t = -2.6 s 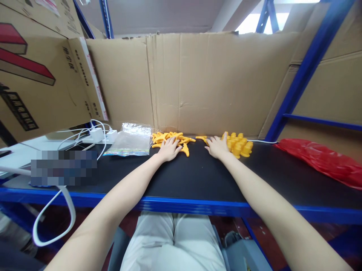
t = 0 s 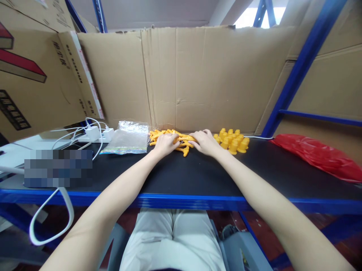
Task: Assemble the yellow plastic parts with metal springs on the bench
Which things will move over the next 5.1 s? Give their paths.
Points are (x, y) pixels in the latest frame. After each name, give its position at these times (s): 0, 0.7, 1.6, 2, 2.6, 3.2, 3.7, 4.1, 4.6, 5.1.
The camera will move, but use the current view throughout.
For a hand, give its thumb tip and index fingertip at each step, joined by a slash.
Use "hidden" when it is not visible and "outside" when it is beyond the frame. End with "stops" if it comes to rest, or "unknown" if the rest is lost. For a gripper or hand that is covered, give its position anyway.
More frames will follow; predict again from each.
yellow plastic sleeve with stem: (192, 139) (192, 139) (193, 137) (193, 138) (197, 135) (210, 137) (212, 141) hidden hidden hidden
left hand: (178, 142)/(178, 138) (179, 142)/(178, 139) (179, 141)/(178, 137) (177, 141)/(177, 138) (173, 138)/(174, 137) (166, 135)/(170, 127) (170, 140)/(172, 136) (170, 136)/(169, 135) (169, 142)/(172, 138) (168, 140)/(170, 138)
right hand: (191, 141)/(189, 137) (193, 140)/(191, 137) (197, 137)/(194, 135) (193, 141)/(192, 137) (200, 137)/(199, 135) (207, 138)/(210, 134) (208, 142)/(208, 140) (208, 142)/(206, 132) (206, 148)/(205, 140) (206, 147)/(204, 140)

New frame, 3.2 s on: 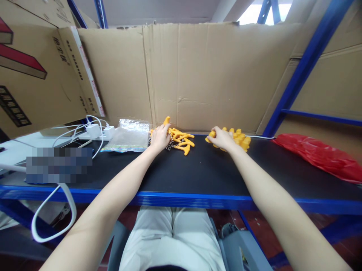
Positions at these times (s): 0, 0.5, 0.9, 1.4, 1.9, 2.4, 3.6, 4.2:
yellow handle with metal spiral: (185, 149) (185, 149) (185, 149) (185, 149) (185, 149) (185, 149) (184, 151) (177, 135)
left hand: (167, 134)/(171, 125) (171, 138)/(172, 135) (171, 135)/(170, 134) (170, 141)/(173, 137) (169, 138)/(171, 137) (168, 133)/(168, 131) (185, 155)/(181, 155) (180, 135)/(178, 136)
right hand: (209, 137)/(211, 133) (209, 141)/(209, 139) (209, 142)/(207, 131) (207, 147)/(206, 139) (207, 146)/(205, 139) (206, 142)/(204, 138) (202, 148)/(203, 144) (202, 147)/(204, 144)

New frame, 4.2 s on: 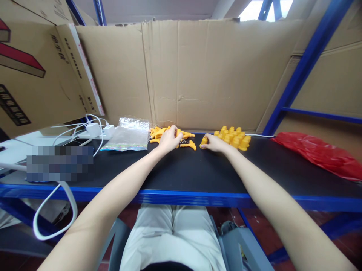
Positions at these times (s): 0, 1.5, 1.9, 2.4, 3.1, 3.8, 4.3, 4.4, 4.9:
yellow flanged plastic sleeve: (205, 141) (198, 139) (198, 138) (197, 137) (196, 136) (193, 136) stops
left hand: (181, 134)/(178, 134) (174, 133)/(173, 127) (175, 134)/(173, 128) (181, 133)/(179, 124) (180, 140)/(180, 133) (177, 140)/(176, 135) stops
right hand: (202, 146)/(204, 142) (197, 143)/(194, 139) (198, 141)/(194, 137) (196, 139)/(191, 135) (195, 139)/(190, 134) (192, 140)/(192, 132) (194, 140)/(194, 137) stops

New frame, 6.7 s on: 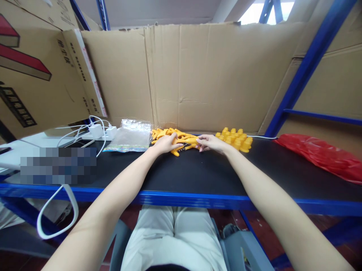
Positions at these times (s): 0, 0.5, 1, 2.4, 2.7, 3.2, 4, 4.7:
yellow flanged plastic sleeve: (193, 140) (193, 141) (194, 141) (192, 140) (193, 142) (192, 141) (189, 143) (208, 138)
yellow handle with metal spiral: (180, 140) (180, 141) (181, 141) (181, 140) (181, 141) (181, 140) (178, 140) (201, 135)
left hand: (183, 145)/(177, 141) (182, 145)/(176, 141) (183, 145)/(177, 141) (183, 145)/(176, 141) (183, 146)/(177, 141) (183, 145)/(177, 140) (177, 143)/(176, 138) (177, 141)/(176, 133)
right hand: (195, 140)/(195, 141) (195, 141)/(195, 141) (195, 145)/(196, 140) (193, 141)/(196, 141) (194, 139)/(196, 146) (193, 140)/(193, 141) (190, 148)/(191, 142) (206, 139)/(211, 138)

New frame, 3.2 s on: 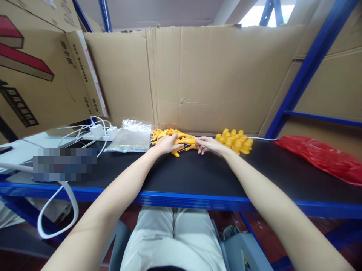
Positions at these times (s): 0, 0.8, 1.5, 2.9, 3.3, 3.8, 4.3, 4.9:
yellow flanged plastic sleeve: (193, 142) (190, 143) (208, 139) (221, 137) stops
yellow handle with metal spiral: (181, 141) (179, 141) (201, 136) (214, 136) stops
yellow handle with metal spiral: (176, 154) (176, 154) (176, 154) hidden hidden (182, 148) (183, 144) (180, 136)
left hand: (184, 145)/(177, 141) (177, 144)/(176, 139) (177, 142)/(177, 134) (186, 153)/(186, 151) (183, 151)/(182, 153) (183, 151)/(182, 152) (184, 146)/(184, 147) (185, 134)/(184, 134)
right hand: (194, 140)/(193, 142) (191, 149)/(191, 143) (207, 140)/(211, 139) (214, 143)/(218, 145) (217, 143)/(219, 143) (228, 140)/(225, 139) (225, 139)/(224, 138) (224, 139)/(224, 137)

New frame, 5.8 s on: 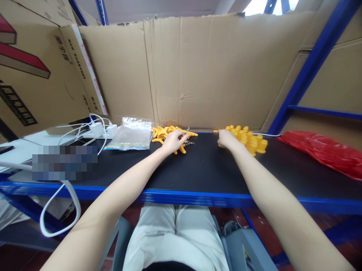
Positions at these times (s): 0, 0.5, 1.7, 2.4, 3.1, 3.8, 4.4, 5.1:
yellow flanged plastic sleeve: (219, 142) (208, 140) (194, 141) (196, 140) (194, 140) stops
left hand: (189, 135)/(184, 141) (190, 138)/(184, 146) (174, 140)/(173, 136) (179, 141)/(179, 137) (179, 142)/(177, 137) (181, 143)/(177, 138) stops
right hand: (219, 140)/(216, 134) (205, 145)/(207, 141) (194, 146)/(190, 140) (195, 144)/(191, 137) (197, 137)/(197, 139) (196, 141)/(196, 138) (196, 141)/(197, 139) (196, 139)/(197, 142)

